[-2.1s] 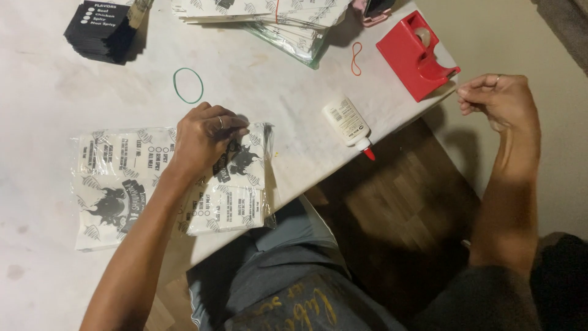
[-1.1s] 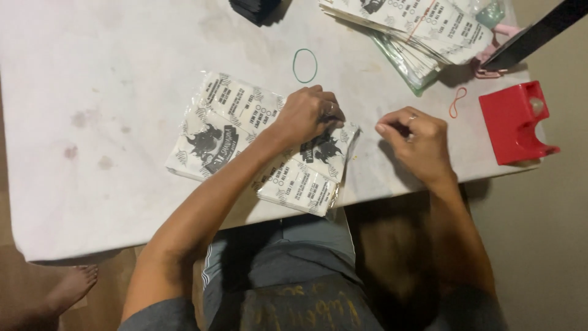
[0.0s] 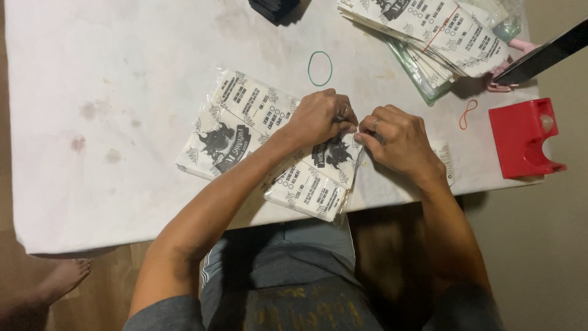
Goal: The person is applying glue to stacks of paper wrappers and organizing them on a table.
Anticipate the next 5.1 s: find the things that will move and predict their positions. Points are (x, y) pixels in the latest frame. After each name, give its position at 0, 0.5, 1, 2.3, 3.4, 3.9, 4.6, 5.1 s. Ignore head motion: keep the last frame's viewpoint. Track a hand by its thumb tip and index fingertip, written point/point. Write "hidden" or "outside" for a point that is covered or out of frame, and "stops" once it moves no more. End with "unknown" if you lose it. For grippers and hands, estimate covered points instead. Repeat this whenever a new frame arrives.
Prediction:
left hand: (355, 130)/(348, 123) (354, 127)/(347, 125) (354, 131)/(350, 127) (351, 132)/(348, 126) (352, 141)/(344, 126) (362, 143)/(353, 131) (340, 135)/(333, 125) (331, 128)/(331, 119)
right hand: (358, 136)/(364, 134) (361, 130)/(367, 130) (367, 124)/(365, 122) (356, 137)/(360, 128) (378, 144)/(373, 142) (375, 145)/(377, 130) (360, 140)/(361, 129) (566, 162)/(573, 157)

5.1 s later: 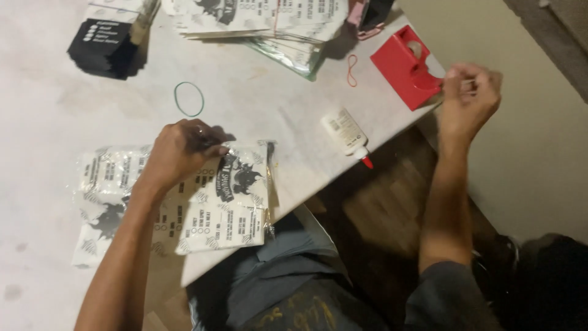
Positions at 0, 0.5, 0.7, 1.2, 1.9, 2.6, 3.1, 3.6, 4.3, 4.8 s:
plastic-wrapped pack of printed paper wrappers: (175, 200) (176, 197) (176, 196) (176, 197) (179, 200) (180, 195) (183, 194) (182, 193) (186, 193) (180, 195)
left hand: (226, 146)/(223, 138) (227, 147)/(221, 141) (226, 147)/(216, 146) (228, 146)/(216, 147) (229, 150)/(223, 138) (235, 145)/(227, 140) (233, 144)/(224, 139) (234, 142)/(223, 141) (235, 145)/(225, 138) (212, 142)/(198, 129)
right hand: (449, 74)/(451, 67) (442, 73)/(444, 74) (451, 73)/(450, 74) (457, 90)/(460, 91) (458, 102)/(456, 97) (252, 136)/(252, 133) (237, 141)/(244, 138) (235, 138)/(236, 135) (241, 131)/(239, 126) (238, 147)/(232, 135)

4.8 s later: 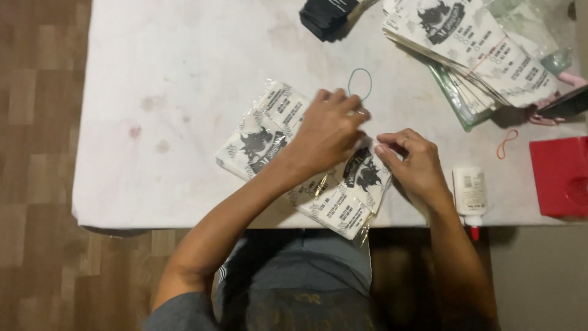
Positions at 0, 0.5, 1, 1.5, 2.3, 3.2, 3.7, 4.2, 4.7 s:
plastic-wrapped pack of printed paper wrappers: (305, 161) (313, 162) (311, 174) (343, 116) (330, 129) (324, 125) (325, 127) (327, 127) (331, 136)
left hand: (362, 136)/(362, 120) (265, 144)/(234, 141) (310, 151)/(284, 124) (376, 116)/(373, 91) (347, 125)/(331, 99) (342, 130)/(327, 81) (352, 113)/(343, 93) (351, 117)/(348, 85) (352, 135)/(363, 69)
right hand: (376, 152)/(378, 140) (317, 141)/(331, 114) (323, 153)/(335, 145) (392, 137)/(409, 123) (380, 154)/(508, 46) (339, 158)/(363, 89) (417, 142)/(423, 109) (454, 107)/(457, 111) (445, 116)/(444, 127)

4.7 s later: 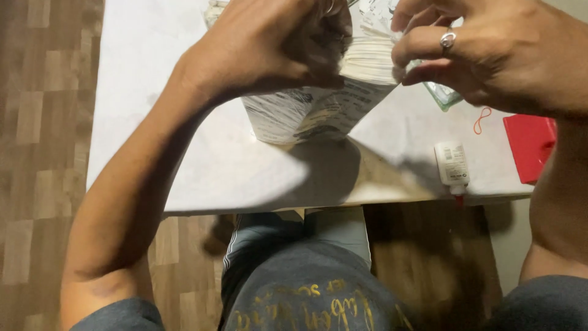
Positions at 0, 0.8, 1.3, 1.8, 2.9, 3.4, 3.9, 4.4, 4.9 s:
plastic-wrapped pack of printed paper wrappers: (311, 90) (310, 104) (324, 104) (364, 89) hidden hidden (394, 82) (423, 92) (433, 96)
left hand: (328, 87)/(331, 28) (322, 87)/(352, 53) unknown
right hand: (403, 65)/(401, 72) (393, 108)/(379, 111) (376, 90)/(376, 87) (449, 96)/(447, 59) unknown

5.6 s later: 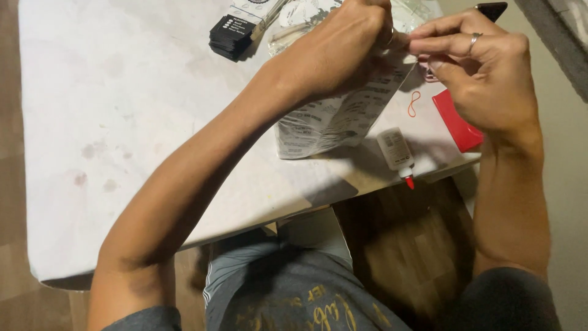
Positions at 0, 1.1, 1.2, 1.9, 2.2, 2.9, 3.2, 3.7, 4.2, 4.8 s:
left hand: (383, 56)/(364, 54) (362, 66)/(373, 69) (373, 69)/(379, 71) (368, 67)/(402, 68) (372, 67)/(399, 64) (371, 71)/(391, 63) (373, 72)/(392, 59) (376, 74)/(397, 62) (384, 69)/(400, 56) (389, 67)/(399, 57)
right hand: (433, 57)/(413, 44) (468, 70)/(443, 56) (489, 57)/(500, 68) (488, 126)/(487, 125) (502, 124)/(505, 127) (507, 158)/(509, 160) (485, 156)/(489, 157) (554, 130)/(557, 130) (453, 60)/(464, 86) (425, 35)/(440, 63)

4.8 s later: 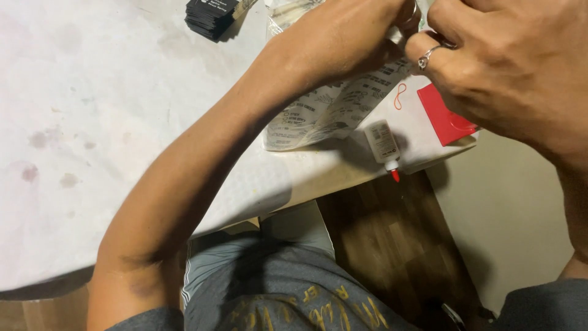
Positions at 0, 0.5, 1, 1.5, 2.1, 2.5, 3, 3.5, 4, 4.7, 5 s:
plastic-wrapped pack of printed paper wrappers: (335, 83) (347, 86) (349, 106) (349, 109) (347, 85) (353, 92) (301, 78) (252, 132) (255, 130) (256, 133) (253, 129)
left hand: (393, 56)/(404, 46) (380, 63)/(400, 60) (375, 109)/(379, 111) (379, 122)/(378, 125) (384, 74)/(412, 33) (356, 73)/(356, 48) (300, 53)/(285, 43) (208, 95)/(199, 97) (210, 98)/(198, 95) (200, 90)/(200, 100) (200, 90)/(200, 101)
right hand: (436, 23)/(450, 54) (445, 32)/(447, 40) (451, 79)/(431, 58) (428, 83)/(410, 78) (416, 109)/(423, 46) (402, 88)/(419, 48) (332, 112)/(388, 37) (286, 136)/(289, 100) (287, 153)/(274, 127) (281, 141)/(286, 105) (272, 146)/(286, 103)

